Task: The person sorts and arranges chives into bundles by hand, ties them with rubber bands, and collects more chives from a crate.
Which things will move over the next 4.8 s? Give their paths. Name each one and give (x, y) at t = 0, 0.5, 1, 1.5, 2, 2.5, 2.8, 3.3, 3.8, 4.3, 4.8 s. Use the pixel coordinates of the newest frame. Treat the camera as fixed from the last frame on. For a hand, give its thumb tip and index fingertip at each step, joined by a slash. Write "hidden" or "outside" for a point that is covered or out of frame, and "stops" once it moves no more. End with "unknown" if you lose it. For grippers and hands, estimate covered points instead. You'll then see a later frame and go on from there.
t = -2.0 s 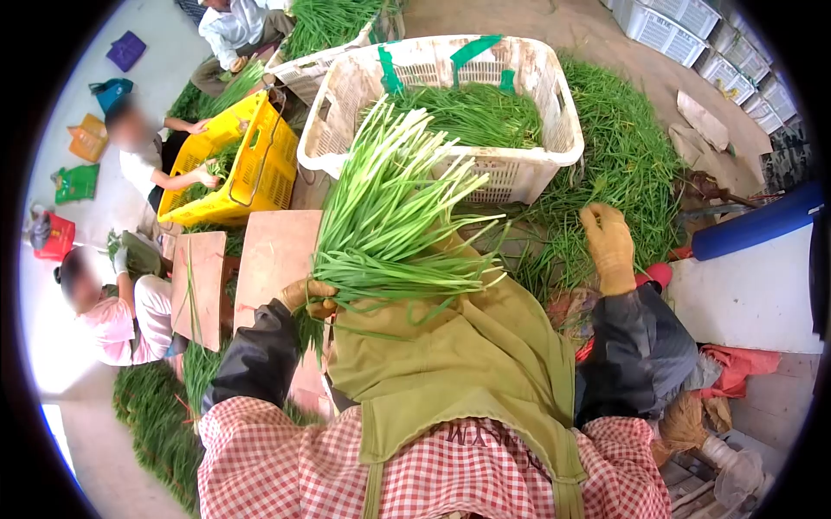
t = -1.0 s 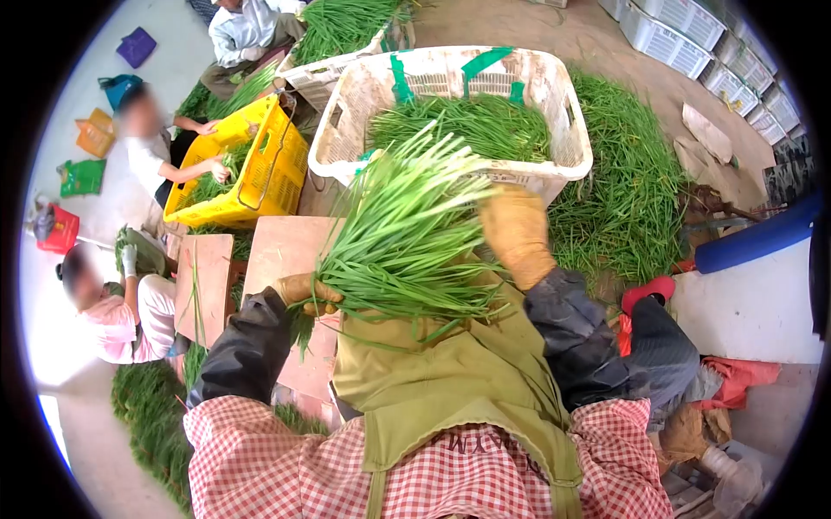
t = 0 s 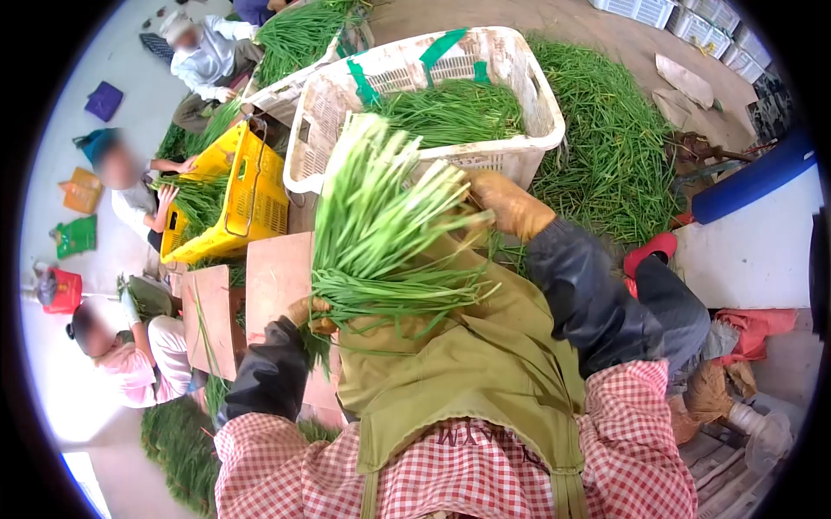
right hand: (468, 166)/(458, 179) (507, 144)/(491, 143) (533, 151)/(527, 155) (396, 173)/(397, 173) (570, 142)/(572, 134) (393, 175)/(395, 172) (373, 188)/(380, 193) (555, 107)/(563, 107) (475, 171)/(472, 164) (382, 186)/(388, 163) (550, 137)/(561, 136)

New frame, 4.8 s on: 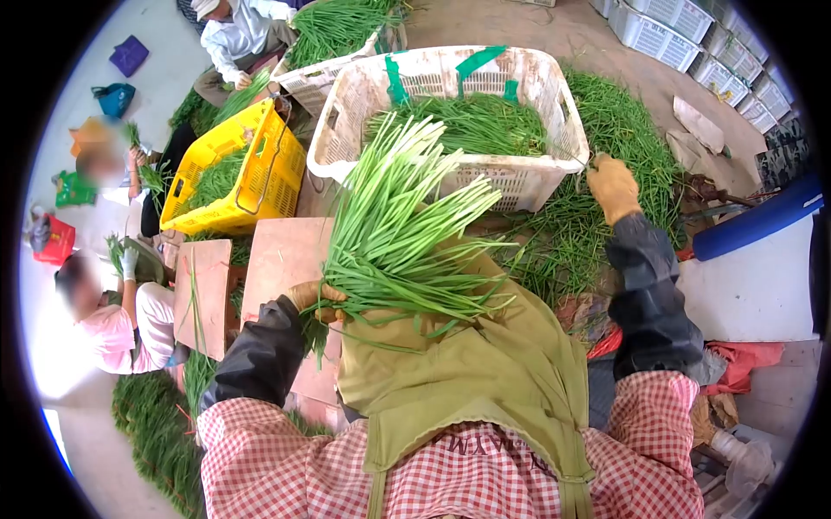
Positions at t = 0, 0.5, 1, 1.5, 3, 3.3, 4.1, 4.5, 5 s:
bunch of green chives: (396, 236) (399, 235) (401, 236) (401, 236) (376, 252) (381, 247) (407, 233) (534, 106) (433, 270)
left hand: (342, 293)/(352, 304) (341, 296)/(346, 303) (349, 291)/(351, 305) (347, 295)/(348, 307) (343, 317)/(343, 329) (345, 311)/(345, 329) (353, 285)/(357, 272) (457, 99)/(452, 86) (328, 305)/(366, 267)
right hand: (580, 160)/(588, 161) (443, 191)/(440, 193) (513, 206)/(515, 207) (582, 211)/(582, 205) (564, 246)/(560, 250) (531, 227)/(513, 224) (516, 234)/(508, 240) (549, 250)/(536, 256) (531, 201)/(523, 207)

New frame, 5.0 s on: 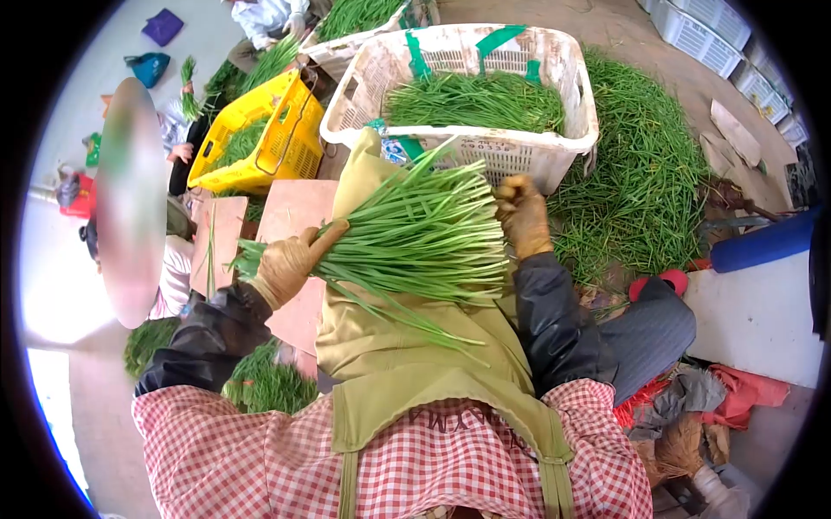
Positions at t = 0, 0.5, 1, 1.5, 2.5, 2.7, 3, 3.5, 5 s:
left hand: (307, 257)/(343, 224) (334, 284)/(358, 240) (334, 284)/(358, 243) (333, 282)/(359, 243) (333, 287)/(351, 241) (335, 290)/(352, 241) (335, 292)/(351, 241) (331, 293)/(343, 241) (340, 285)/(337, 237)
right hand: (523, 176)/(514, 181) (566, 177)/(562, 175) (454, 181)/(461, 171) (490, 168)/(488, 142) (439, 186)/(446, 172) (430, 189)/(436, 170) (430, 182)/(439, 178) (572, 143)/(574, 148) (494, 139)/(493, 130)

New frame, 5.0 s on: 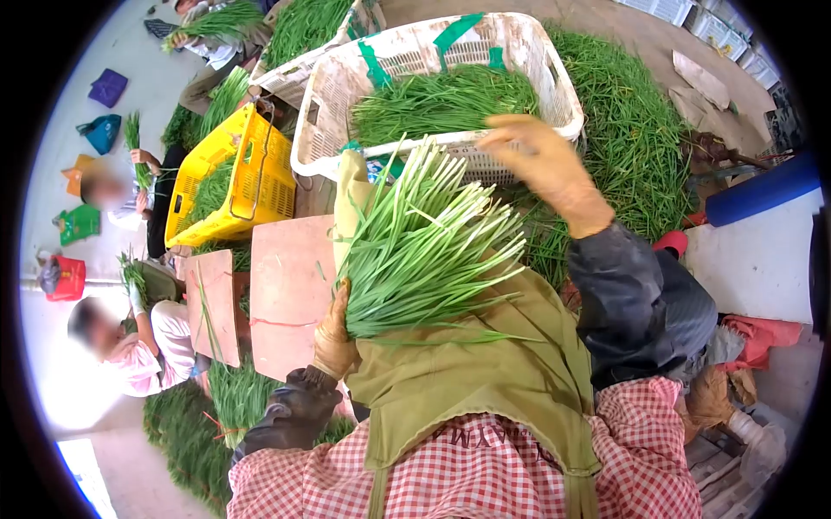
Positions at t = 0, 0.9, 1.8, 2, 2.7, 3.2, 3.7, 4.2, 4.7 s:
bunch of green chives: (418, 253) (417, 260) (429, 260) (425, 256) (489, 161) (457, 286) (506, 292) (500, 297) (500, 301)
left hand: (356, 329)/(342, 283) (347, 329)/(345, 283) (324, 314)/(356, 274) (318, 236)/(377, 206) (324, 251)/(374, 169) (342, 317)/(350, 259) (482, 237)/(520, 260) (478, 265)/(507, 287) (498, 278)/(513, 291)
right hand: (498, 153)/(493, 141) (529, 157)/(527, 160) (501, 194)/(503, 195) (550, 217)/(547, 227) (493, 168)/(445, 162) (533, 169)/(469, 163) (576, 172)/(511, 165) (580, 205)/(569, 212) (599, 217)/(538, 198)

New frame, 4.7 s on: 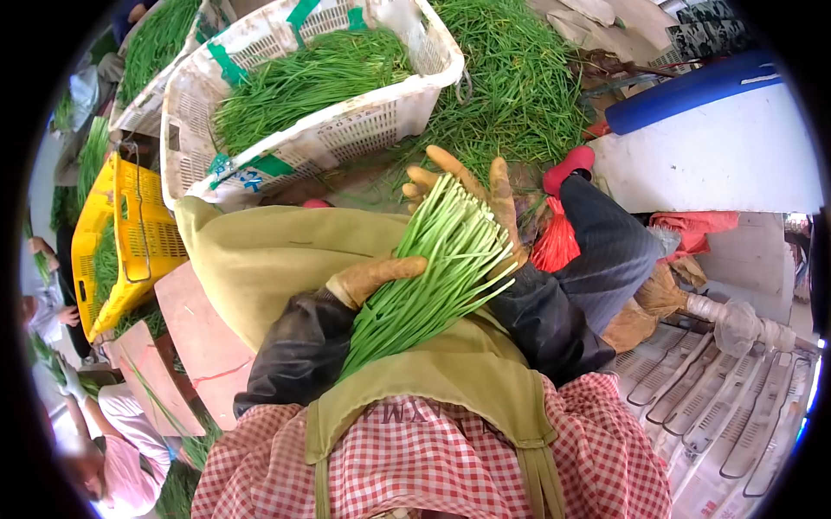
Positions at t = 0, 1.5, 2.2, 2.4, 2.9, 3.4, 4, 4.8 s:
bunch of green chives: (428, 279) (400, 267) (400, 292) (386, 293) (538, 110) (574, 76) outside (318, 122)
left hand: (420, 259)/(437, 262) (385, 276)/(413, 258) (404, 296)/(440, 292) (373, 277)/(417, 269) (460, 110)/(463, 63) (408, 214)/(391, 209) outside (368, 170)/(389, 153)
right hand: (512, 162)/(437, 158) (471, 228)/(466, 183) (389, 227)/(370, 217) (379, 200)/(379, 199) (531, 1)/(552, 7) (680, 42)/(676, 51) unknown

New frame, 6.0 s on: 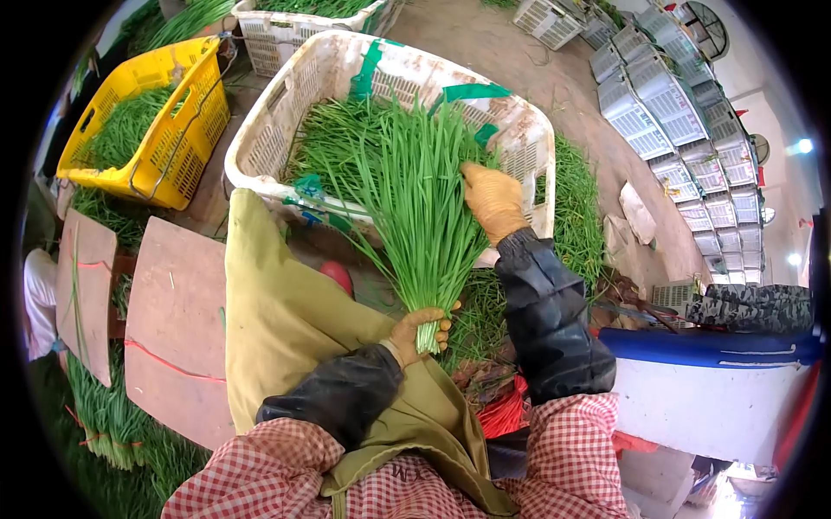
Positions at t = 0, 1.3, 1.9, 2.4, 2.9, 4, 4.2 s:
bunch of green chives: (423, 227) (481, 258) (315, 352) (331, 328) (334, 305) (319, 272) (295, 268)
left hand: (436, 311)/(457, 304) (380, 309)/(393, 284) (175, 356)/(166, 325) (198, 357)/(203, 326) (213, 358)/(211, 320) (236, 370)/(220, 322) (230, 361)/(217, 322)
right hand: (471, 177)/(469, 172) (416, 339)/(386, 318) (532, 366)/(535, 362) (546, 340)/(550, 325) (519, 381)/(498, 394) (526, 310)/(519, 331) (539, 320)/(530, 314)

